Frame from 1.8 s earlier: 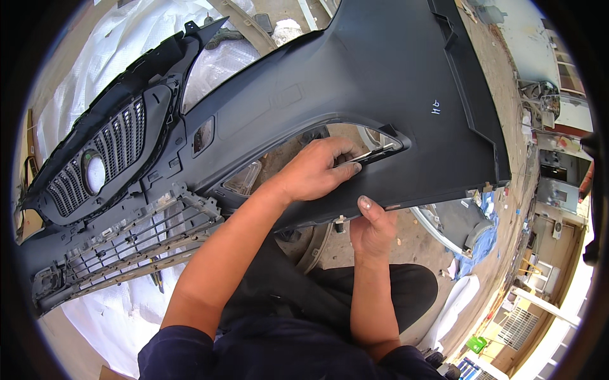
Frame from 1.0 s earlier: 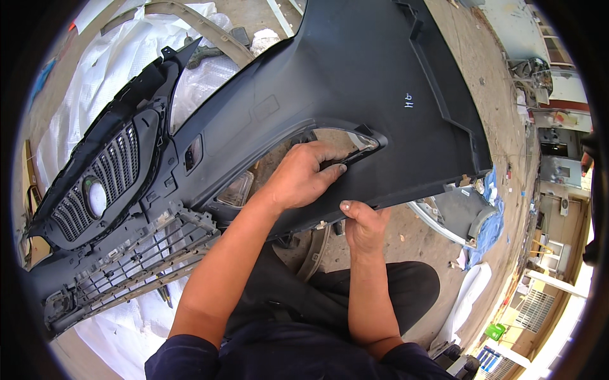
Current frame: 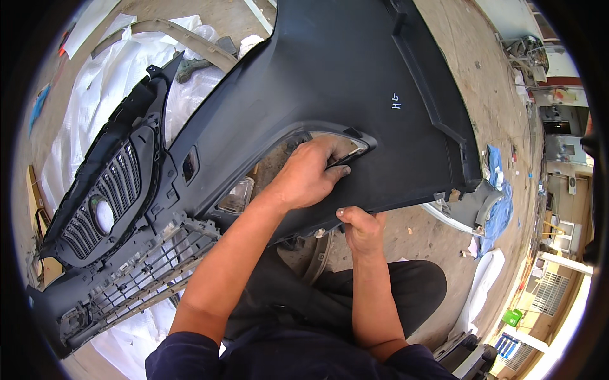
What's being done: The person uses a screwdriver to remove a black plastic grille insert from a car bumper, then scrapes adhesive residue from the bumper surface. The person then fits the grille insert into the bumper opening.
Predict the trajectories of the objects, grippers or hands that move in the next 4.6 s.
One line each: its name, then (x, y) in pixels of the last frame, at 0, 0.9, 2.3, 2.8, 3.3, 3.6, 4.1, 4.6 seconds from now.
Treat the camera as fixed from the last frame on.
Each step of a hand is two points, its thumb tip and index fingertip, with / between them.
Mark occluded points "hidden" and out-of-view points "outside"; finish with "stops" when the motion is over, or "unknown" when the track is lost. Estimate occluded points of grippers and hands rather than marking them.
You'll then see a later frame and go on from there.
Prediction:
left hand: (344, 169)/(334, 159) (328, 176)/(323, 165) (325, 174)/(328, 164) (329, 178)/(329, 171) (334, 175)/(327, 167) stops
right hand: (342, 213)/(349, 185) (341, 213)/(351, 175) (346, 219)/(359, 152) (346, 220)/(359, 153) (346, 221)/(357, 155) (342, 218)/(350, 180) (343, 219)/(350, 178) (344, 220)/(350, 168)

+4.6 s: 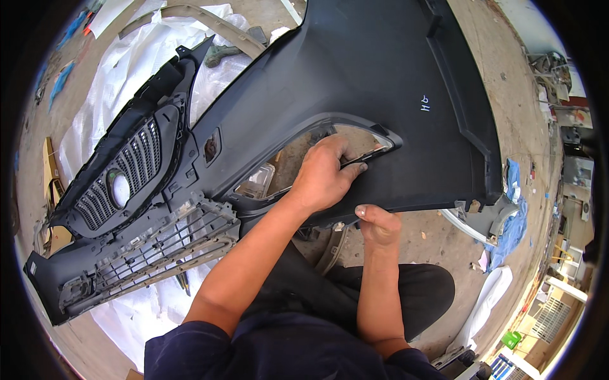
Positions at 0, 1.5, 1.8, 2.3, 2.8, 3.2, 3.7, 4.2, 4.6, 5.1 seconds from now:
black car bumper with grille: (261, 125) (258, 127) (256, 129) (248, 137) (245, 138) (243, 139) (232, 154) (231, 154) (236, 150) (236, 148)
left hand: (359, 166)/(346, 161) (359, 164)/(350, 158) (358, 164)/(348, 159) (301, 188)/(300, 178) (312, 184)/(306, 179) (313, 184)/(304, 178) (284, 193)/(278, 186) (251, 204)/(251, 192) (256, 204)/(253, 194) (256, 203)/(253, 190)
right hand: (362, 213)/(373, 162) (365, 208)/(380, 143) (366, 210)/(380, 145) (363, 201)/(376, 150) (364, 196)/(352, 155) (357, 199)/(352, 150) (364, 195)/(353, 151) (372, 193)/(357, 149) (298, 223)/(298, 186) (288, 230)/(282, 192)

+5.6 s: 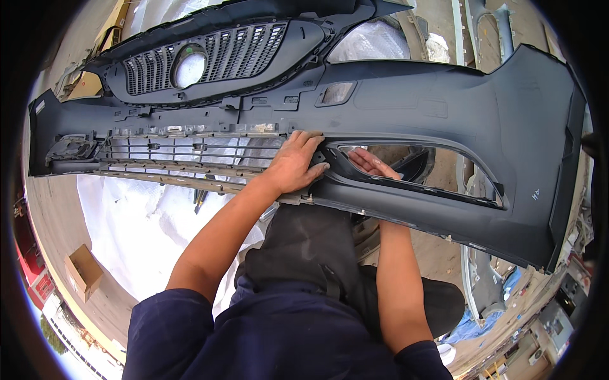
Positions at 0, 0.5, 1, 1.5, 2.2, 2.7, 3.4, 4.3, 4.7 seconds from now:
left hand: (323, 164)/(322, 138) (318, 117)/(308, 108) (321, 121)/(308, 112) (320, 121)/(309, 113) (321, 124)/(308, 113) (320, 123)/(308, 111) (321, 123)/(307, 113) (319, 119)/(306, 111) (308, 162)/(302, 145)
right hand: (378, 159)/(357, 150) (339, 151)/(332, 153) (331, 166)/(324, 164) (337, 173)/(327, 167) (331, 173)/(328, 175) (334, 175)/(331, 177) (337, 182)/(338, 182) (341, 166)/(335, 159) (336, 132)/(336, 118)

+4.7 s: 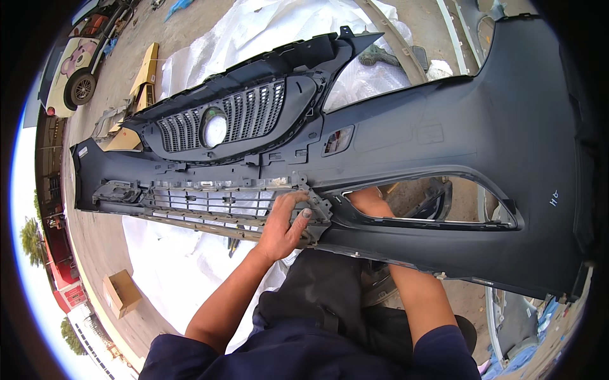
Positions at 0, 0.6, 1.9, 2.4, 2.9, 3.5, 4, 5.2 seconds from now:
black car bumper with grille: (347, 161) (350, 162) (367, 154) (371, 151) (370, 149) (377, 157) (375, 158) (391, 162)
black-handled screwdriver: hidden hidden (419, 259) (438, 249) (425, 254) hidden hidden hidden
left hand: (310, 213)/(306, 198) (313, 240)/(311, 219) (365, 217)/(362, 206) (370, 217)/(369, 204) (364, 218)/(365, 206) (363, 226)/(365, 216) (361, 227)/(364, 217) (411, 236)/(414, 227)
right hand: (346, 179)/(345, 166) (370, 172)/(373, 163) (415, 266)/(426, 260) (442, 247)/(443, 243) (430, 237)/(427, 239) (421, 220)/(413, 220) (432, 221)/(425, 215) (475, 240)/(470, 226)

